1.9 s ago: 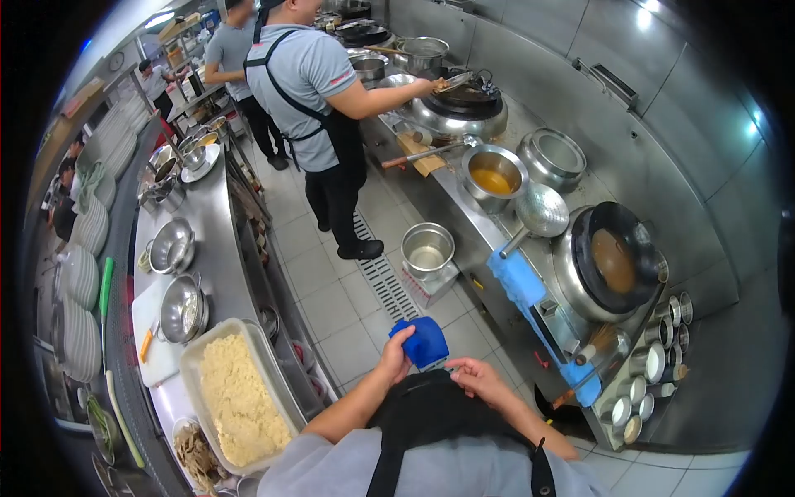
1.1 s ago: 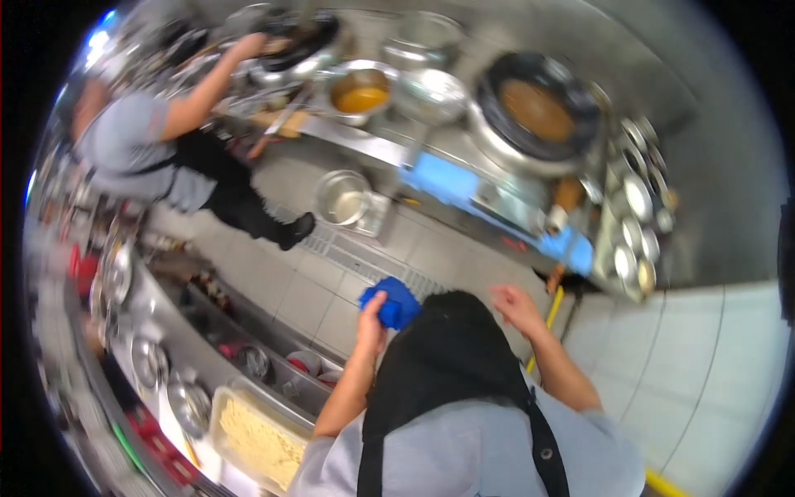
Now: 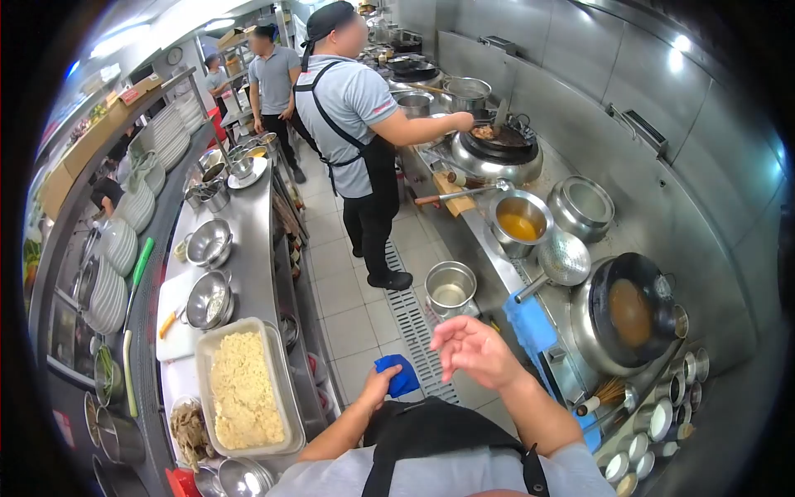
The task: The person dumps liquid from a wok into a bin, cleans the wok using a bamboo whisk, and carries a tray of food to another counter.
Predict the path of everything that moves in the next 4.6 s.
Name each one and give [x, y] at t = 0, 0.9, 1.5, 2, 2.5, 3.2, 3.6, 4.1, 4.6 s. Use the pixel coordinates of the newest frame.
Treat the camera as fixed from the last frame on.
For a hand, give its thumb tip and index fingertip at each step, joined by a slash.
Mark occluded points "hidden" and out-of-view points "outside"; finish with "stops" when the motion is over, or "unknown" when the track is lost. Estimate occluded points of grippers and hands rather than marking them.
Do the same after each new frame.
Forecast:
blue folded cloth: [397, 375] [412, 375] [364, 324] [360, 326] [440, 346] [503, 352] [519, 359] [604, 336] [611, 330]
steel ladle with wooden grip: [605, 416] [605, 416] [605, 416] [605, 416] [605, 416] [605, 416] [605, 416] [621, 413] [685, 368]
left hand: [395, 362]/[396, 359] [407, 363]/[406, 360] [358, 314]/[361, 312] [353, 314]/[355, 312] [439, 336]/[440, 332] [511, 348]/[512, 347] [525, 345]/[527, 347] [614, 315]/[607, 329] [625, 315]/[618, 323]
right hand: [461, 367]/[439, 340] [569, 463]/[553, 469] [343, 376]/[288, 347] [365, 361]/[296, 305] [490, 361]/[483, 340] [530, 408]/[538, 401] [554, 444]/[563, 451] [564, 446]/[569, 446] [643, 411]/[643, 413]

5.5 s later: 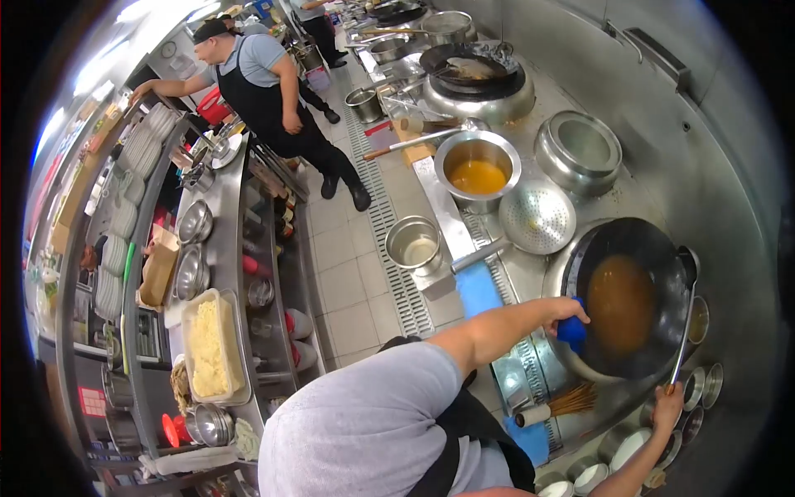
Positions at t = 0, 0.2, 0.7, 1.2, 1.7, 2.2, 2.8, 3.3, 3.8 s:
blue folded cloth: [573, 328] [569, 330] [551, 337] [489, 338] [400, 393] [338, 465] outside outside outside
black wok: [629, 299] [628, 297] [626, 326] [567, 371] [421, 486] outside outside outside outside
steel ladle with wooden grip: [686, 326] [685, 324] [674, 375] [580, 457] outside outside outside outside outside
left hand: [584, 317]/[575, 324] [574, 315]/[573, 319] [563, 324]/[569, 327] [508, 329]/[506, 332] [414, 401]/[422, 402] [349, 475]/[350, 474] outside outside outside
right hand: [658, 386]/[665, 386] [660, 380]/[668, 375] [651, 404]/[659, 404] [541, 472]/[546, 477] outside outside outside outside outside

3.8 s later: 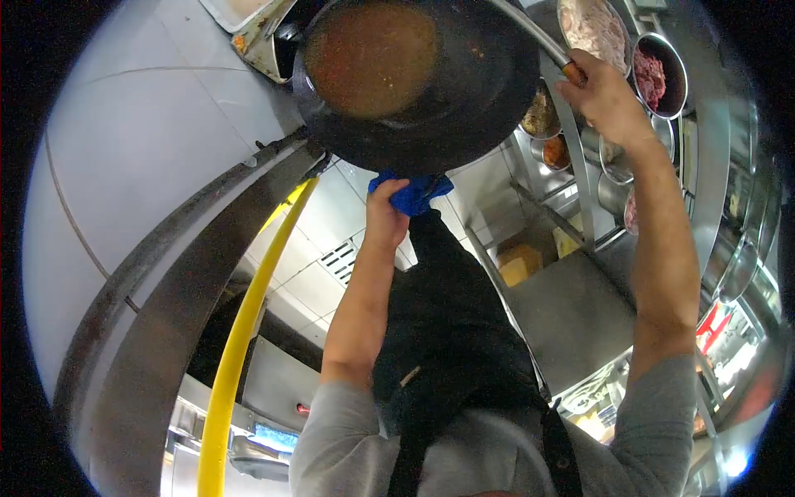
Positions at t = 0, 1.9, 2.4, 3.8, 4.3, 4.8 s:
blue folded cloth: [412, 191] [398, 163] [461, 340] outside [289, 490] outside
black wok: [416, 75] [396, 39] [481, 281] outside [275, 492] [278, 491]
steel ladle with wooden grip: [532, 27] hidden [580, 222] outside outside outside
left hand: [398, 179]/[402, 165] [374, 151]/[389, 142] [450, 323]/[452, 327] outside [295, 495]/[292, 491] outside
right hand: [559, 77]/[563, 59] outside [610, 274]/[620, 257] outside [264, 462]/[253, 456] outside

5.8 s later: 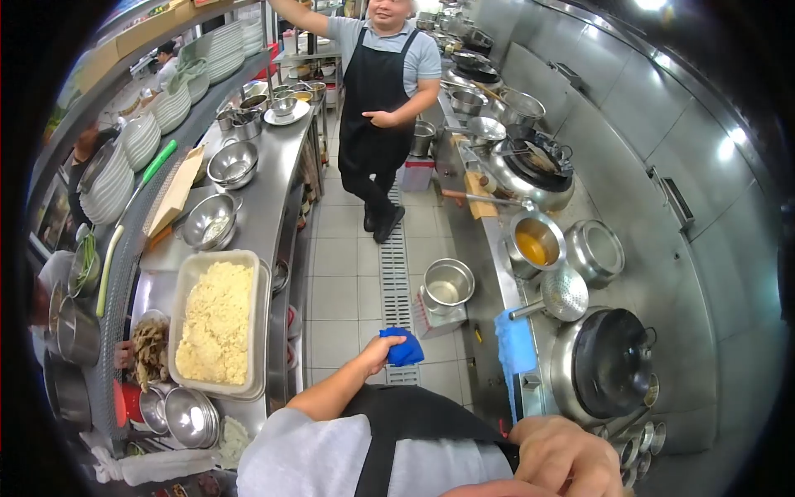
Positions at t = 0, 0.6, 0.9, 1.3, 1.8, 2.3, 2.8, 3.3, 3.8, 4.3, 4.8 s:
blue folded cloth: [402, 347] [404, 353] [428, 370] [510, 378] [516, 361] [462, 327] [530, 375] [587, 389] [574, 363] [534, 302] [559, 354]
steel ladle with wooden grip: [598, 448] [598, 448] [598, 448] [598, 448] [598, 448] [598, 448] [598, 448] [597, 452] [642, 306] [607, 262] [639, 333]
left hand: [400, 335]/[403, 331] [404, 340]/[408, 339] [433, 357]/[436, 356] [515, 366]/[514, 364] [518, 349]/[519, 348] [465, 313]/[466, 314] [544, 356]/[541, 364] [595, 381]/[590, 383] [582, 351]/[579, 357] [541, 291]/[538, 298] [568, 347]/[565, 350]
right hand: outside outside [533, 437]/[558, 405] [578, 417]/[584, 405] [573, 375]/[578, 364] [512, 362]/[516, 344] [537, 475]/[543, 483] [538, 474]/[538, 476] [619, 330]/[622, 328] [611, 262]/[610, 266] [623, 337]/[620, 335]

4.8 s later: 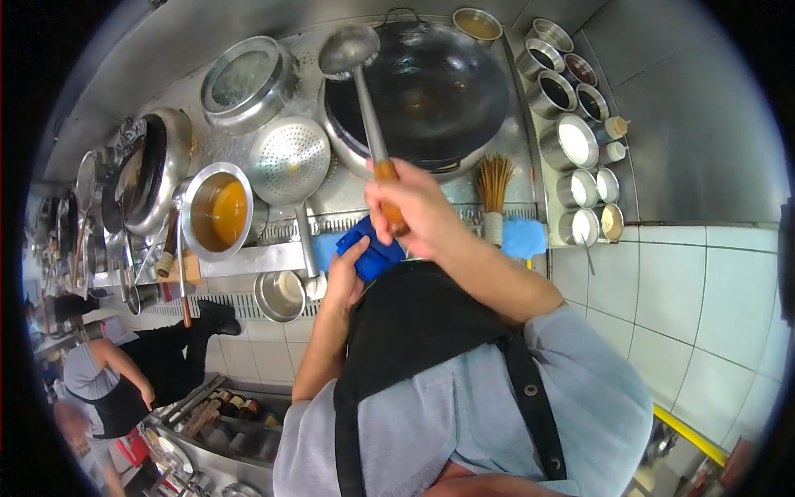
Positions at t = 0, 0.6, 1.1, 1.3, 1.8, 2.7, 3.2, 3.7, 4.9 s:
blue folded cloth: [371, 248] [421, 279] [354, 274] [301, 285] [298, 277] [417, 289] [394, 290] [347, 293] [356, 282]
steel ladle with wooden grip: [370, 122] [522, 145] [308, 87] [242, 91] [258, 128] [560, 215] [532, 239] stops
bamboo wok whisk: [494, 199] [494, 199] [494, 199] [494, 199] [494, 199] [494, 199] [497, 199] [430, 126] [385, 122]
left hand: [362, 235]/[367, 224] [410, 265]/[410, 256] [342, 267]/[344, 256] [289, 279]/[292, 269] [288, 269]/[291, 259] [414, 278]/[410, 269] [390, 280]/[387, 270] [339, 284]/[338, 276] [354, 282]/[340, 273]
right hand: [366, 180]/[361, 167] [511, 231]/[515, 202] [356, 146]/[360, 120] [270, 126]/[276, 114] [285, 150]/[282, 147] [539, 279]/[552, 253] [493, 235]/[515, 214] [477, 174]/[471, 139] [419, 143]/[404, 119]

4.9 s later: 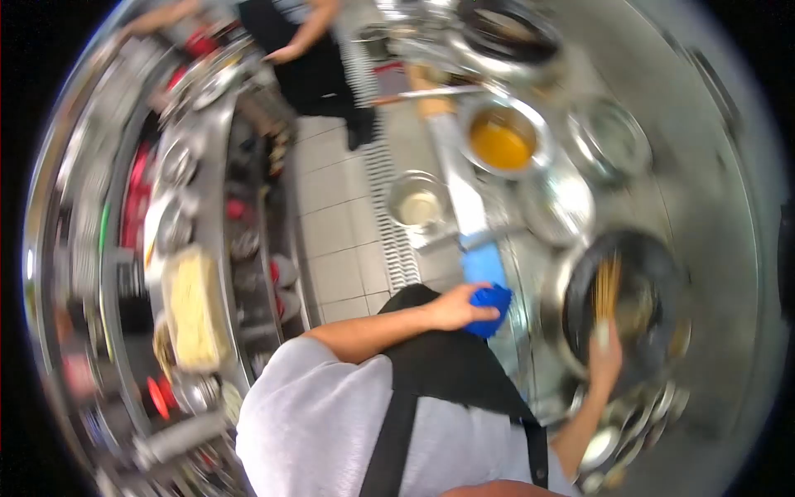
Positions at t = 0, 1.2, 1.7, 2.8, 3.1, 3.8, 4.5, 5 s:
blue folded cloth: [488, 309] [449, 301] [478, 317] [515, 331] [505, 319] [490, 318] [505, 332] [547, 349]
bamboo wok whisk: [606, 299] [622, 307] [628, 306] [615, 287] [643, 350] [610, 337] [637, 329] [646, 334]
left hand: [494, 311]/[490, 290] [452, 304]/[452, 287] [487, 312]/[486, 299] [523, 324]/[522, 316] [514, 313]/[513, 303] [498, 309]/[498, 301] [519, 321]/[518, 313] [567, 329]/[558, 339]
right hand: [596, 334]/[612, 316] [605, 336]/[618, 323] [614, 328]/[629, 320] [604, 325]/[621, 311] [632, 371]/[647, 362] [612, 369]/[626, 352] [624, 350]/[640, 340] [630, 356]/[646, 346]

